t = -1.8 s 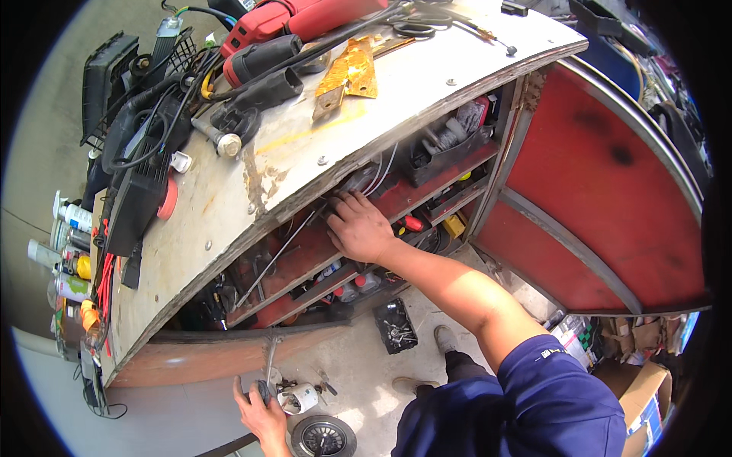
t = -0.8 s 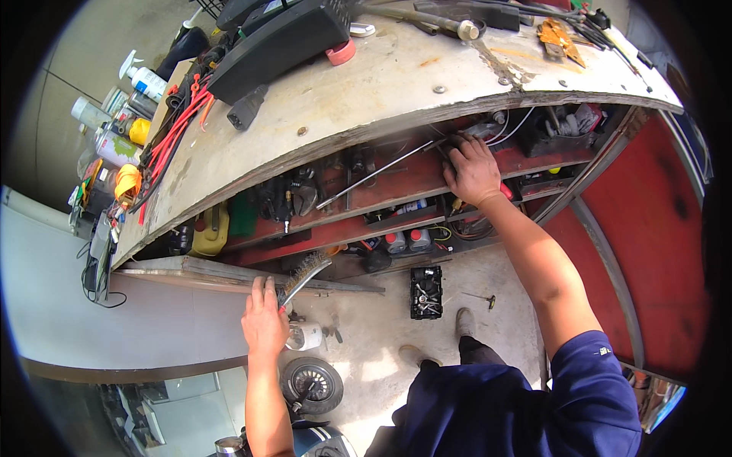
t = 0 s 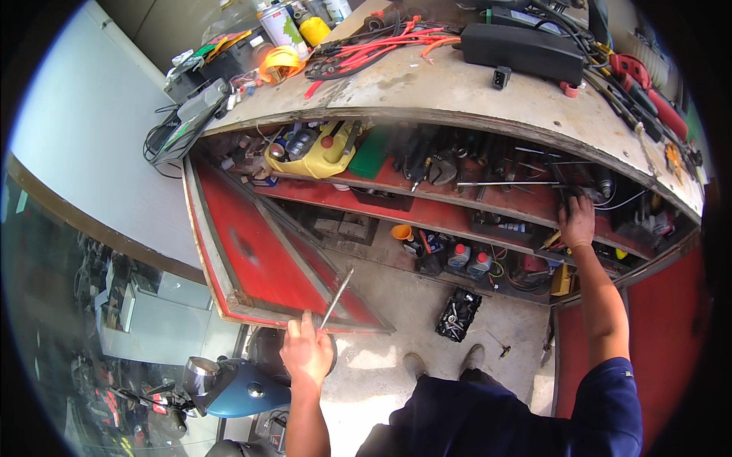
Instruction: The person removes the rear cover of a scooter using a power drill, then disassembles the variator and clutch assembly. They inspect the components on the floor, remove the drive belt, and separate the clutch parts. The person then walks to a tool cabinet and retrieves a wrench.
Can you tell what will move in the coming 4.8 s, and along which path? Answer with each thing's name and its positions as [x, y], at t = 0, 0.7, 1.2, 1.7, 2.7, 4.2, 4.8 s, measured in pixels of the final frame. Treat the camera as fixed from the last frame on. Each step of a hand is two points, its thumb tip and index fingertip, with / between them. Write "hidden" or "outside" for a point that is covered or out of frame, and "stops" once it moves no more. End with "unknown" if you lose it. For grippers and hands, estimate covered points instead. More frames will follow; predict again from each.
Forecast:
wire brush bunched with a dark part and orange-handled tool: [333, 304] [315, 311] [323, 310] [316, 297] [300, 306] [320, 326] hidden
red cabinet door: [272, 260] [228, 271] [229, 266] [247, 262] [261, 262] [273, 275] [344, 295]
large black socket: hidden [562, 258] [527, 325] [515, 344] [516, 363] [539, 350] [474, 326]
left hand: [321, 332]/[306, 311] [319, 338]/[299, 324] [332, 338]/[315, 323] [331, 328]/[319, 314] [317, 325]/[302, 314] [328, 342]/[313, 337] [336, 340]/[326, 347]
right hand: [565, 207]/[570, 196] [558, 256]/[566, 241] [520, 331]/[525, 323] [509, 349]/[519, 342] [512, 363]/[520, 360] [529, 357]/[535, 354] [469, 331]/[473, 322]

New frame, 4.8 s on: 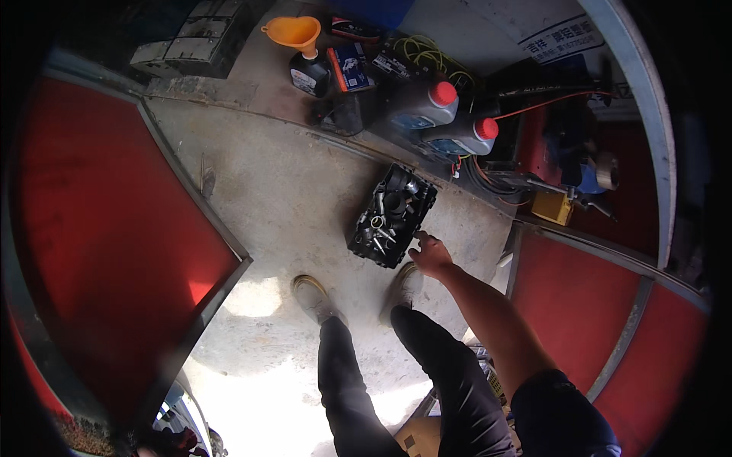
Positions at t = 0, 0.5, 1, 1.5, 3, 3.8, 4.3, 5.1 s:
wire brush bunched with a dark part and orange-handled tool: hidden hidden hidden hidden hidden [298, 414] [507, 388] [545, 374]
red cabinet door: [109, 251] [129, 244] [124, 246] [133, 241] [132, 242] hidden hidden hidden
large black socket: [419, 242] [405, 210] [397, 239] [395, 228] [403, 241] [454, 319] [522, 389] [577, 392]
left hand: [137, 455]/[131, 449] [139, 453]/[132, 449] [144, 454]/[136, 454] [146, 435]/[142, 438] [150, 425]/[143, 418] [365, 455]/[325, 432] [524, 402]/[502, 391] [552, 392]/[547, 375]
right hand: [411, 251]/[417, 233] [396, 217]/[398, 209] [406, 236]/[398, 242] [388, 225]/[394, 223] [417, 231]/[402, 230] [452, 316]/[437, 314] [532, 393]/[505, 391] [567, 412]/[556, 399]

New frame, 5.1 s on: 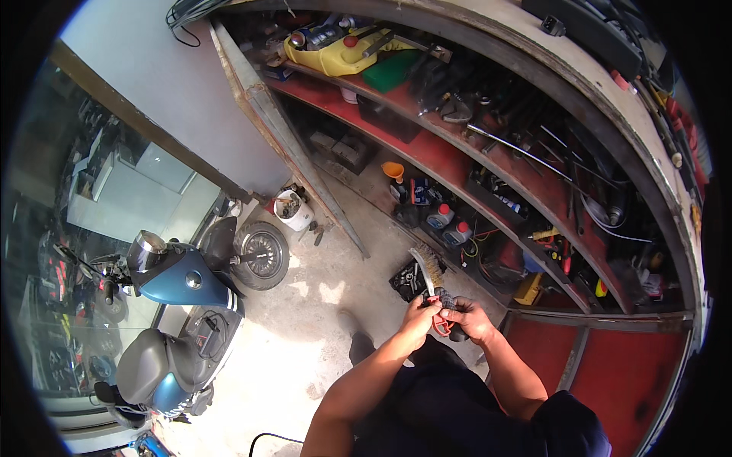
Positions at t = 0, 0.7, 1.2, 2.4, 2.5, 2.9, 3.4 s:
wire brush bunched with a dark part and orange-handled tool: [431, 286] [305, 327] [303, 333] [312, 322] [309, 326] [298, 338] [251, 417]
large black socket: [451, 306] [463, 366] [461, 399] hidden hidden [472, 329] hidden
left hand: [437, 302]/[438, 296] [307, 333]/[312, 332] [297, 340]/[307, 338] [313, 333]/[318, 332] [312, 335]/[317, 335] [304, 346]/[309, 346] [257, 419]/[261, 418]
right hand: [443, 310]/[442, 310] [450, 372]/[459, 370] [449, 398]/[460, 398] [457, 340]/[469, 337] [457, 337]/[468, 333] [458, 328]/[466, 320] [387, 346]/[388, 339]

